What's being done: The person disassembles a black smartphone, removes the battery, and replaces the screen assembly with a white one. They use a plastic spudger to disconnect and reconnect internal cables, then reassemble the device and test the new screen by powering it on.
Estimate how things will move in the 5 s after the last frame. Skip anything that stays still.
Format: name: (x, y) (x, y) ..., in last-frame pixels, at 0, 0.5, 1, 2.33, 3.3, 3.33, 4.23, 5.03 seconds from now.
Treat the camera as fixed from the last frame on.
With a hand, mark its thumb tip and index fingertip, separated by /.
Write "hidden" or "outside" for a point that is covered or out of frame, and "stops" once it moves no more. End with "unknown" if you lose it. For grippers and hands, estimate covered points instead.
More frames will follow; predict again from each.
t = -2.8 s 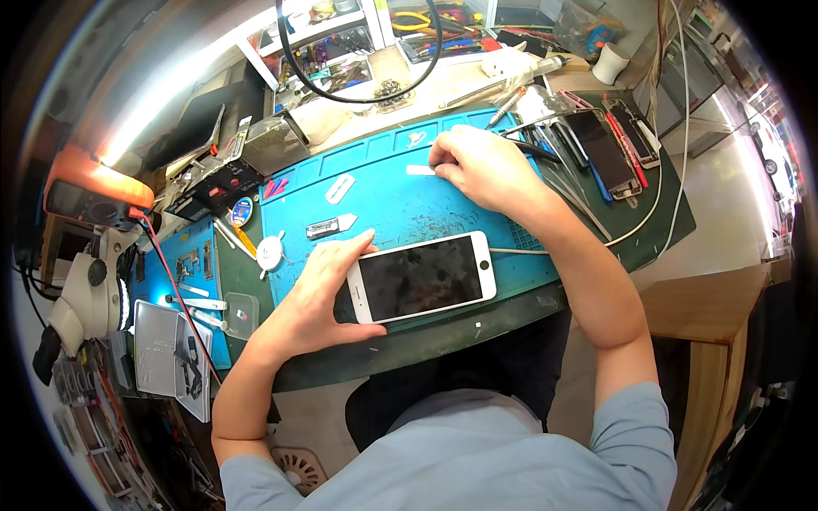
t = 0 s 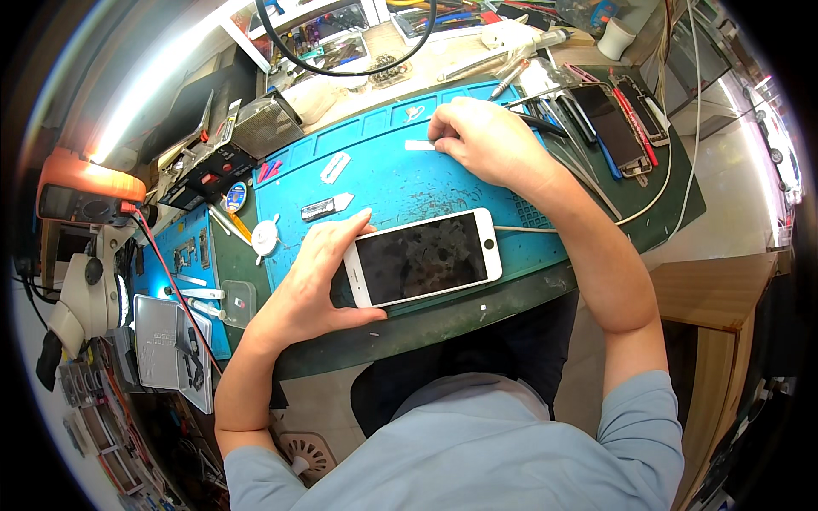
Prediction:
right hand: (443, 143)/(444, 135) (442, 143)/(444, 135) (442, 143)/(444, 135) (441, 143)/(443, 137) (439, 143)/(441, 139) (440, 143)/(441, 139) (441, 142)/(440, 138) (433, 125)/(445, 122)

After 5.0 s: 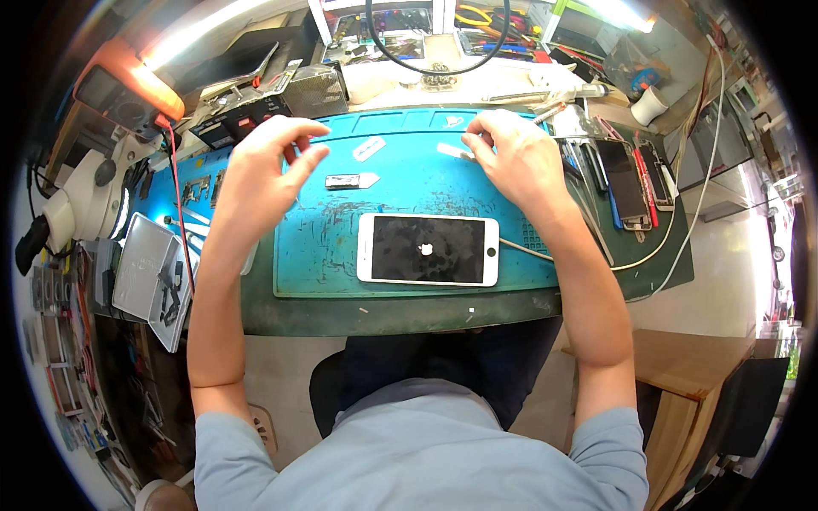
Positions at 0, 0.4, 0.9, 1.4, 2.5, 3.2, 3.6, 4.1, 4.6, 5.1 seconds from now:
small pointed metal blade tool: (351, 181) (351, 181) (353, 182) (342, 164) (329, 143) stops
left hand: (323, 146)/(321, 134) (335, 164)/(336, 149) (336, 184)/(337, 161) (329, 174)/(329, 149) (322, 150)/(320, 123) (344, 166)/(343, 160) (361, 190)/(348, 192) stops
right hand: (467, 138)/(478, 138) (472, 162)/(481, 156) (465, 150)/(468, 143) (470, 159)/(474, 156) (467, 150)/(471, 146) (464, 152)/(468, 146) (463, 159)/(468, 153) (463, 159)/(469, 153) (461, 154)/(463, 145) (464, 149)/(467, 143)

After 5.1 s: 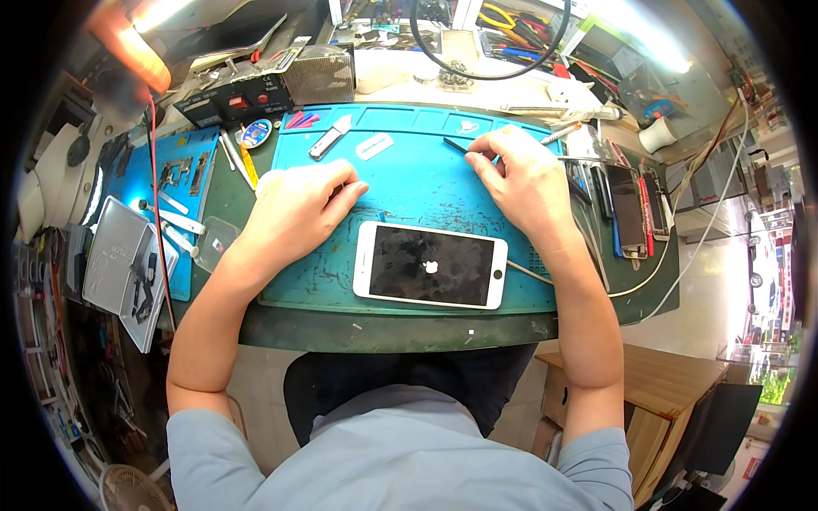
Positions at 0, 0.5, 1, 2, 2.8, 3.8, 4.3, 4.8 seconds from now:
right hand: (475, 157)/(479, 150) (473, 158)/(479, 155) (462, 167)/(469, 161) (458, 180)/(464, 169) (454, 177)/(463, 168) stops

